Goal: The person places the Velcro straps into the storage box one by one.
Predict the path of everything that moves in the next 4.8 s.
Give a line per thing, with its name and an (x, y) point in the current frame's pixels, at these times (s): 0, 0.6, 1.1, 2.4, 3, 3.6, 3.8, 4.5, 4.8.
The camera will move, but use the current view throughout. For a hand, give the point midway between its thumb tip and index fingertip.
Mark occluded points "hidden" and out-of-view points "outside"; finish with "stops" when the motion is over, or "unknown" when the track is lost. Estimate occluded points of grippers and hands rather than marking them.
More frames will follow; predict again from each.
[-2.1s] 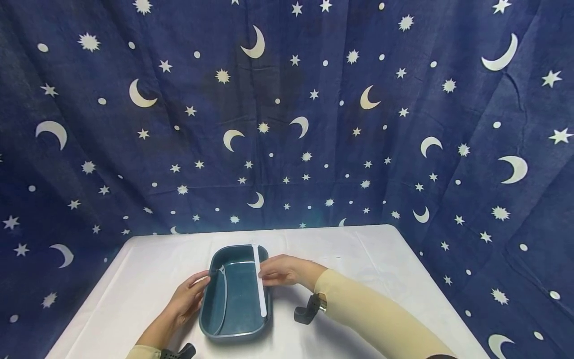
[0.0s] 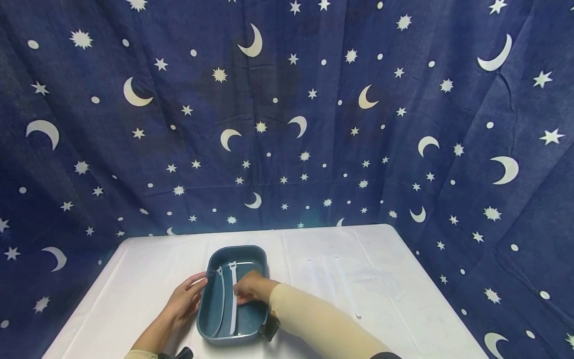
right hand: (236, 295) (237, 299) (236, 300) (279, 261) (333, 259) (350, 274) (350, 277) stops

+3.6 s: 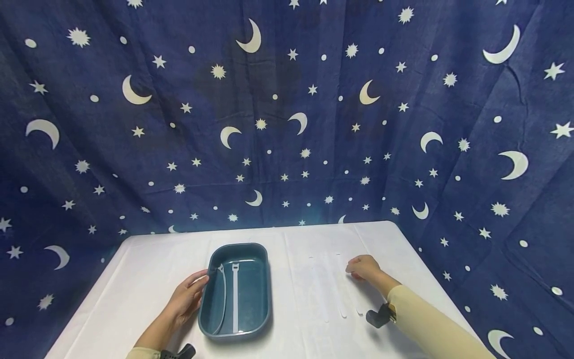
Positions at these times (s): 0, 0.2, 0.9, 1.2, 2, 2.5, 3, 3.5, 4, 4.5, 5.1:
white Velcro strap: (348, 282) (348, 282) (348, 283) (348, 283) (348, 283) (347, 281) (346, 280) (345, 278) (345, 277) (346, 276) (347, 265)

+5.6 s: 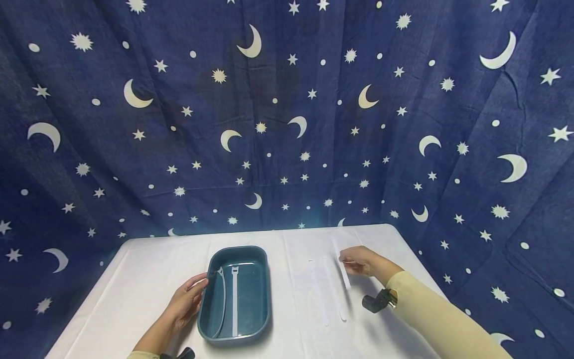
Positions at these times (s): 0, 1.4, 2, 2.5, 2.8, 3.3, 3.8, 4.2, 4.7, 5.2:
white Velcro strap: (341, 261) (314, 259) (297, 263) (282, 271) (275, 274) (262, 277) (254, 277) (250, 279) (245, 289) (239, 290)
right hand: (344, 262) (315, 259) (298, 263) (282, 272) (275, 273) (263, 277) (256, 279) (250, 280) (245, 286) (241, 289)

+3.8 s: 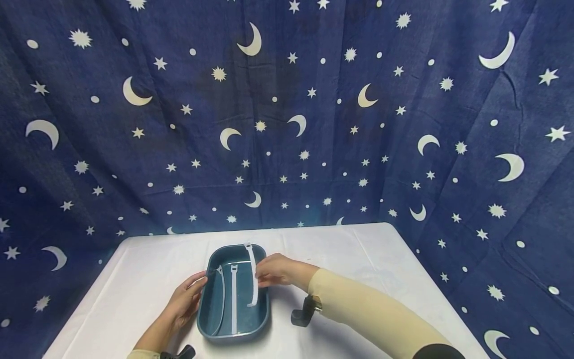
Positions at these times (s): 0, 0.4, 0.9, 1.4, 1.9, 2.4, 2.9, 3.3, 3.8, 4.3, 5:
white Velcro strap: (254, 275) (249, 278) (245, 287) (238, 288) (235, 291) (235, 294) (234, 296) stops
right hand: (256, 277) (250, 278) (245, 284) (241, 287) (240, 291) (241, 296) (240, 299) (238, 294) (245, 270) (299, 255) (330, 272)

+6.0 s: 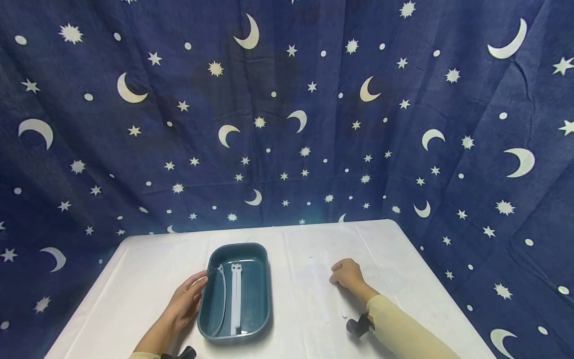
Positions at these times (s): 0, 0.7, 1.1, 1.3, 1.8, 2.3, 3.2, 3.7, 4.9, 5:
white Velcro strap: (334, 284) (332, 283) (331, 282) (330, 281) (330, 280) (330, 279) (325, 274) (315, 273) (291, 269) (289, 270)
right hand: (335, 278) (335, 276) (335, 275) (334, 276) (335, 275) (334, 275) (328, 270) (317, 267) (293, 265) (291, 266)

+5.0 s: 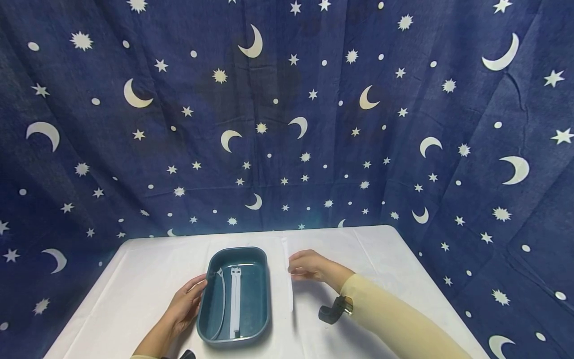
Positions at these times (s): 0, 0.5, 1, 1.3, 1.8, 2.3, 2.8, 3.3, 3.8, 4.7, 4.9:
white Velcro strap: (289, 273) (275, 275) (263, 280) (257, 283) (250, 284) (243, 293) (238, 297) stops
right hand: (291, 270) (277, 271) (265, 274) (259, 276) (250, 276) (243, 287) (239, 294) (239, 297) unknown

